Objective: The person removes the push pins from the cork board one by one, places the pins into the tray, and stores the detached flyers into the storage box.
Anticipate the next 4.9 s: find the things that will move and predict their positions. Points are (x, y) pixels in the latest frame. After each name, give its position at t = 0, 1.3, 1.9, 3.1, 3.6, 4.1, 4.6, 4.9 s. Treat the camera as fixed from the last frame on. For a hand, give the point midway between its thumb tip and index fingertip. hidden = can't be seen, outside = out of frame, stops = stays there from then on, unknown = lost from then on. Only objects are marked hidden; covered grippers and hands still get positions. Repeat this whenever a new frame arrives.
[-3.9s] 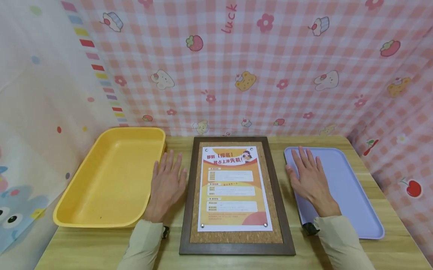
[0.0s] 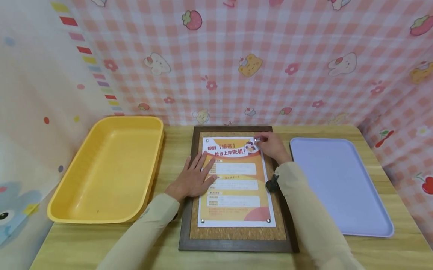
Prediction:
silver push pin: (256, 140) (255, 140) (255, 140) (260, 138) (272, 136) (289, 138) (299, 139) (299, 142)
right hand: (252, 140) (253, 140) (253, 140) (257, 135) (268, 134) (284, 135) (295, 138) (294, 141)

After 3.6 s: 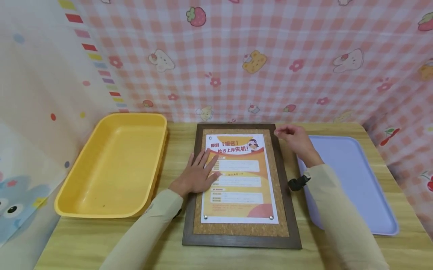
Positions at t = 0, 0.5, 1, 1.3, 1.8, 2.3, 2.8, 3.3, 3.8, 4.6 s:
silver push pin: (275, 133) (293, 135) (303, 137) (302, 140) (304, 144) (304, 146) stops
right hand: (271, 132) (287, 133) (298, 135) (298, 138) (300, 142) (300, 144) (299, 145) (299, 145) (299, 144) (280, 157)

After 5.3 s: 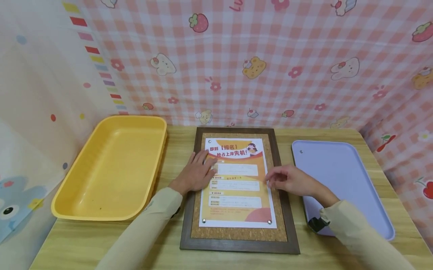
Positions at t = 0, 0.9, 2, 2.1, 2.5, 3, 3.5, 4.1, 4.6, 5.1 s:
right hand: (264, 181) (262, 203) (264, 213) (263, 213) (264, 214) (265, 218) stops

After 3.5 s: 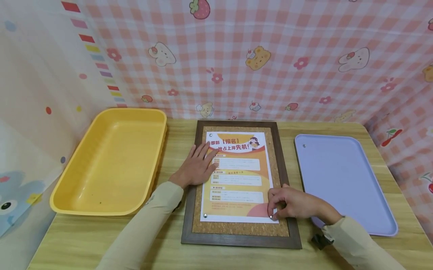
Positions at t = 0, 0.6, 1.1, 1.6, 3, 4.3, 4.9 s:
silver push pin: (271, 217) (271, 217) (271, 217) (274, 218) (274, 217) (274, 198) (285, 179)
right hand: (267, 214) (268, 214) (267, 214) (268, 215) (269, 213) (271, 195) (281, 176)

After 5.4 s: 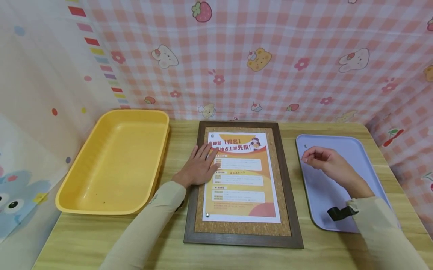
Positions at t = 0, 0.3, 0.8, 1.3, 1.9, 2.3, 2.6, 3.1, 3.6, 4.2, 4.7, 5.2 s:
silver push pin: (304, 160) (311, 155) (323, 147) (324, 146) (319, 147) (317, 148) stops
right hand: (298, 157) (304, 152) (317, 147) (318, 145) (314, 145) (313, 147) (312, 148) (312, 148) (312, 148) (312, 146) (295, 146) (272, 154)

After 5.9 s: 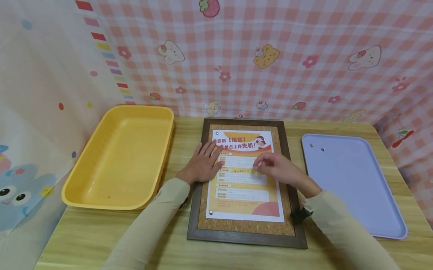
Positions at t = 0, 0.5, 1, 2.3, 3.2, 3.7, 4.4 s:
right hand: (252, 166) (233, 182) (220, 196) (209, 210) stops

